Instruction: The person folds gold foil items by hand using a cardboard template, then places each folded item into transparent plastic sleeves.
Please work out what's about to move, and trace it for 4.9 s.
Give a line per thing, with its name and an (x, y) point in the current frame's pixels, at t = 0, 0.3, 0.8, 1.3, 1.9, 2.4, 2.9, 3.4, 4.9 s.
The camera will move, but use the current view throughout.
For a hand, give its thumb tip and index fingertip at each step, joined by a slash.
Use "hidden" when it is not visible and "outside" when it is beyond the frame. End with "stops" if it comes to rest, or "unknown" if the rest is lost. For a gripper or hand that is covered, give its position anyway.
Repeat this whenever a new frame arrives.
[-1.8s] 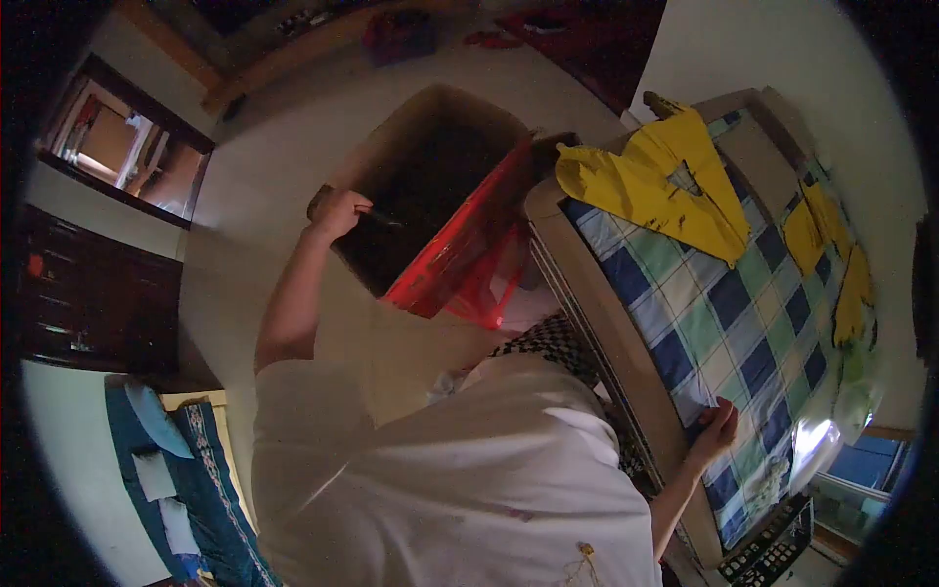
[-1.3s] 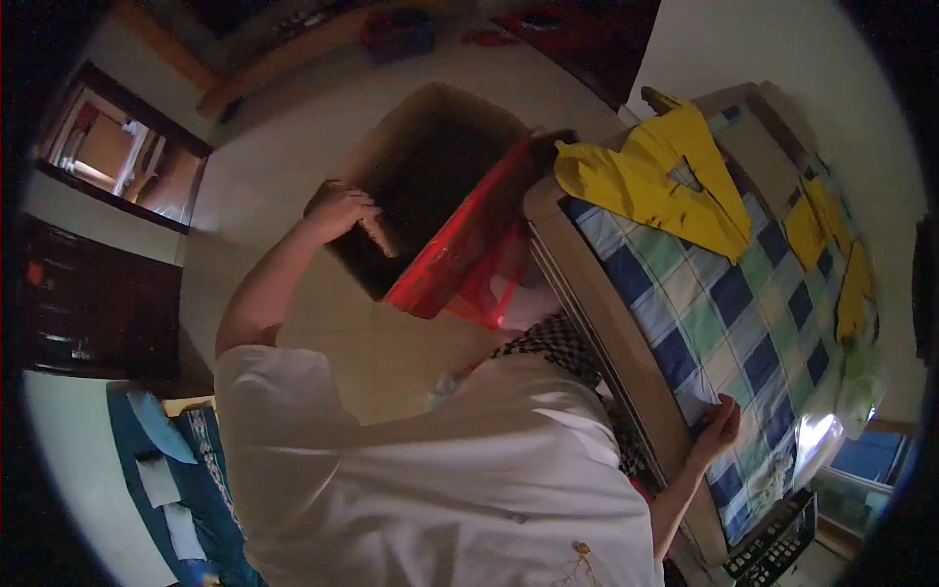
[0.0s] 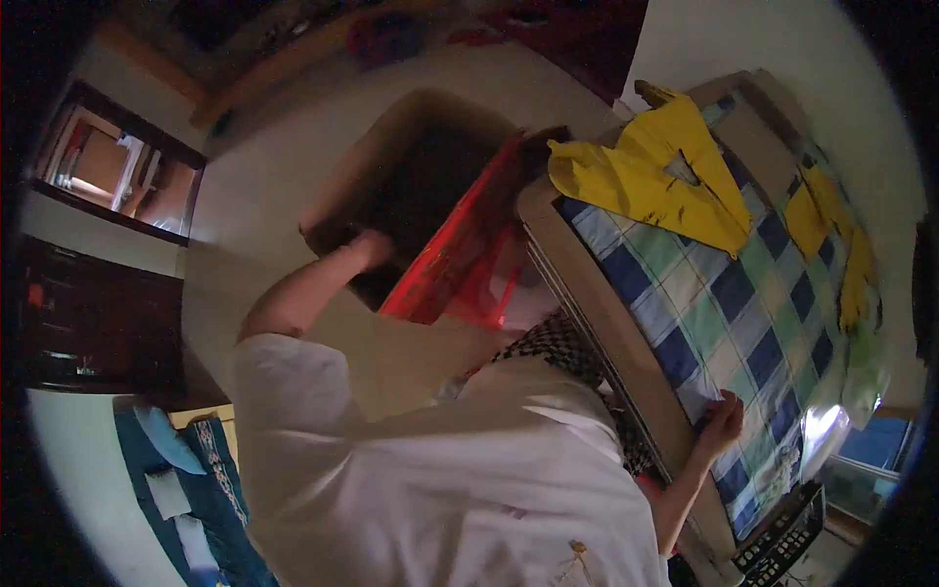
left hand: (380, 254)/(381, 254) (386, 252)/(385, 251) (394, 247)/(396, 243) (398, 255)/(395, 254) (407, 261)/(403, 258) (428, 269)/(420, 270) (405, 254)/(399, 250) (437, 268)/(432, 269) (723, 228)/(711, 221)
right hand: (733, 396)/(721, 391) (733, 397)/(721, 393) (731, 397)/(720, 393) (731, 397)/(720, 393) (731, 397)/(721, 393) (731, 381)/(720, 379) (728, 386)/(718, 383) (729, 384)/(719, 382) (735, 258)/(750, 225)

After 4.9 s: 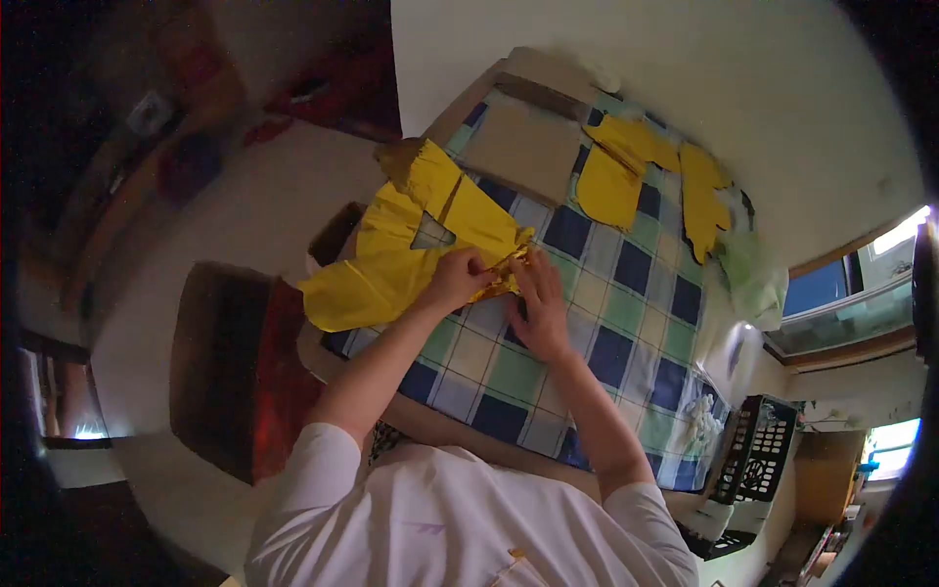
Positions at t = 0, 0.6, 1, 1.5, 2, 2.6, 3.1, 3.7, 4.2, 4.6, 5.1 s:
gold foil letter A balloon: (433, 264) (359, 214) (218, 134) (351, 123) (596, 212) (700, 277) (615, 345) (613, 328) stops
gold foil lobed letter balloon: (703, 198) (703, 198) (703, 198) (703, 198) (703, 198) (703, 198) (703, 198) (703, 198) (703, 205) (722, 190) (745, 181)
left hand: (493, 272)/(479, 272) (266, 129)/(264, 138) (146, 140)/(138, 148) (381, 32)/(375, 25) (712, 111)/(705, 111) (706, 292)/(728, 284) (566, 409)/(593, 383) (560, 390)/(576, 360) stops
right hand: (515, 300)/(514, 264) (518, 299)/(509, 279) (514, 304)/(510, 279) (506, 278)/(544, 220) (633, 241)/(660, 202) (737, 321)/(740, 302) (672, 377)/(663, 356) (695, 255)/(696, 252) (720, 224)/(722, 228) (788, 166)/(787, 165) (808, 187)/(808, 183)

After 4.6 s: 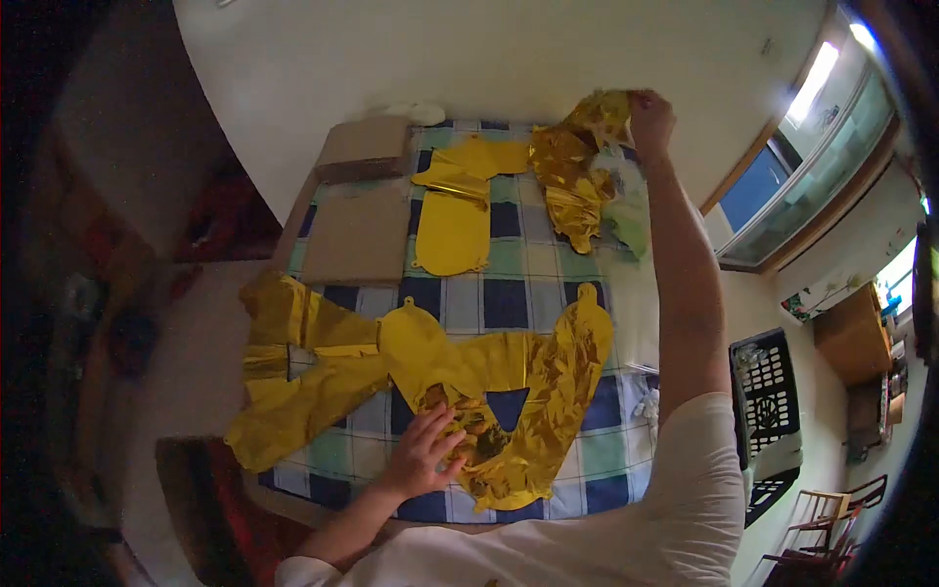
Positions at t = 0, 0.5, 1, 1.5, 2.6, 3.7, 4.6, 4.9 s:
gold foil lobed letter balloon: (578, 164) (589, 144) (553, 339) (532, 390) (520, 385) (525, 375) stops
left hand: (460, 461)/(462, 435) (459, 462)/(462, 438) (455, 459)/(456, 436) (449, 443)/(450, 422) (467, 451)/(476, 424) (457, 438)/(454, 405) (444, 329)/(450, 306) (447, 274)/(449, 268)
right hand: (630, 96)/(629, 95) (656, 107)/(656, 102) (511, 434)/(511, 424) (511, 432)/(510, 403) (600, 362)/(609, 363) unknown

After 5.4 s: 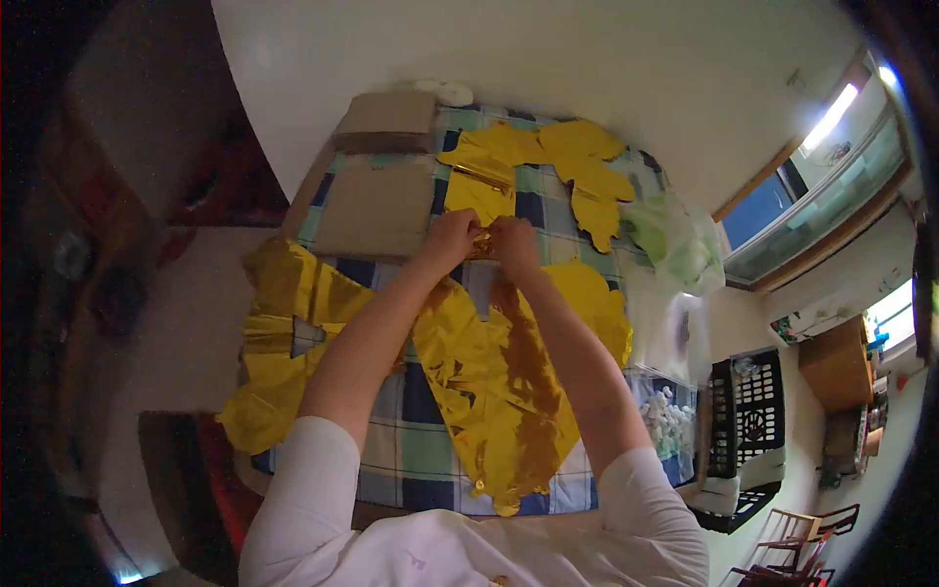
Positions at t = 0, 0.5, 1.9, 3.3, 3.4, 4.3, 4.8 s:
gold foil long letter balloon: (481, 191) (481, 195) (500, 134) (782, 541) (774, 560) outside outside
left hand: (475, 236)/(472, 225) (471, 255)/(474, 240) (477, 253)/(477, 241) (402, 563)/(405, 498) (401, 573)/(397, 522) outside outside
right hand: (493, 229)/(495, 221) (508, 212)/(512, 209) (585, 128)/(583, 132) unknown

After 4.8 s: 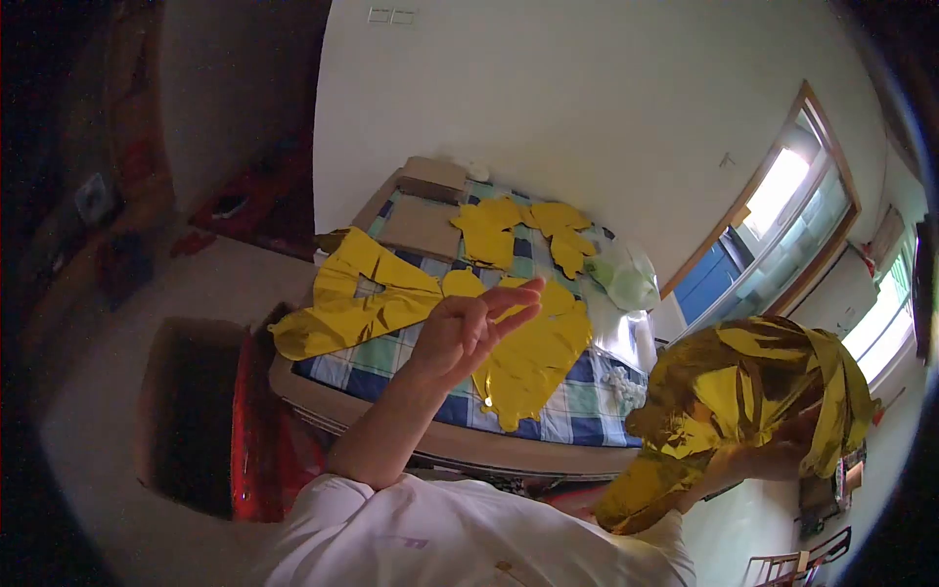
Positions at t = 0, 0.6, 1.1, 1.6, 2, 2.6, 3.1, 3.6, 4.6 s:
left hand: (486, 322)/(461, 351) (482, 325)/(458, 352) (487, 318)/(463, 346) (496, 317)/(464, 345) (496, 340)/(507, 239) unknown

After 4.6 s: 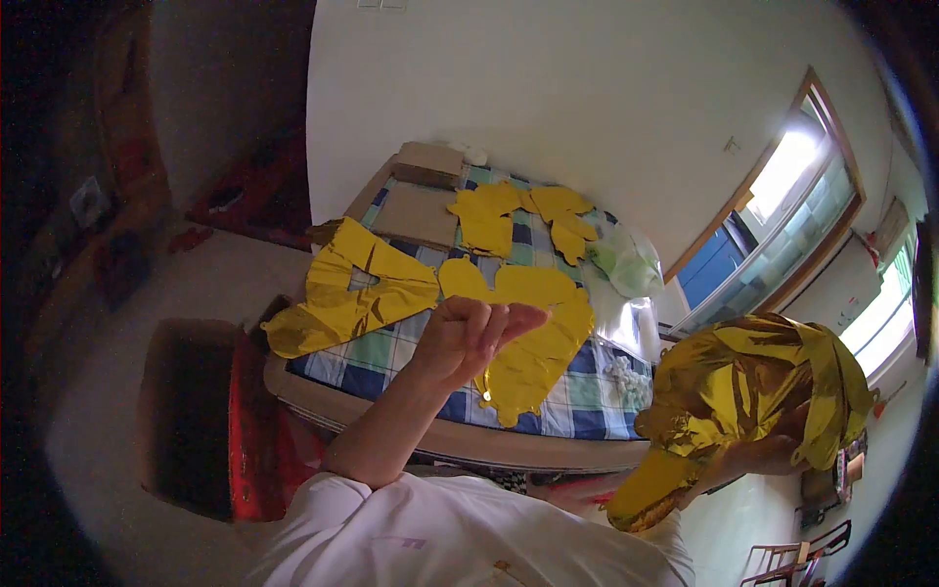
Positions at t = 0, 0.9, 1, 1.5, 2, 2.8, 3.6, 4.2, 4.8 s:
gold foil long letter balloon: (744, 395) (738, 394) (707, 371) (595, 251) (584, 204) (570, 213) (528, 325) stops
left hand: (480, 330)/(465, 351) (490, 336)/(464, 353) (489, 335)/(465, 353) (526, 274)/(524, 253) (574, 210)/(570, 202) (554, 211)/(559, 198) (504, 371)/(511, 364) (493, 357)/(508, 354) (491, 347)/(504, 333)
right hand: (803, 426)/(814, 425) (796, 416)/(807, 411) (771, 369)/(780, 356) (646, 211)/(648, 209) (632, 187)/(637, 172) (573, 263)/(569, 252) (550, 331)/(553, 319) stops

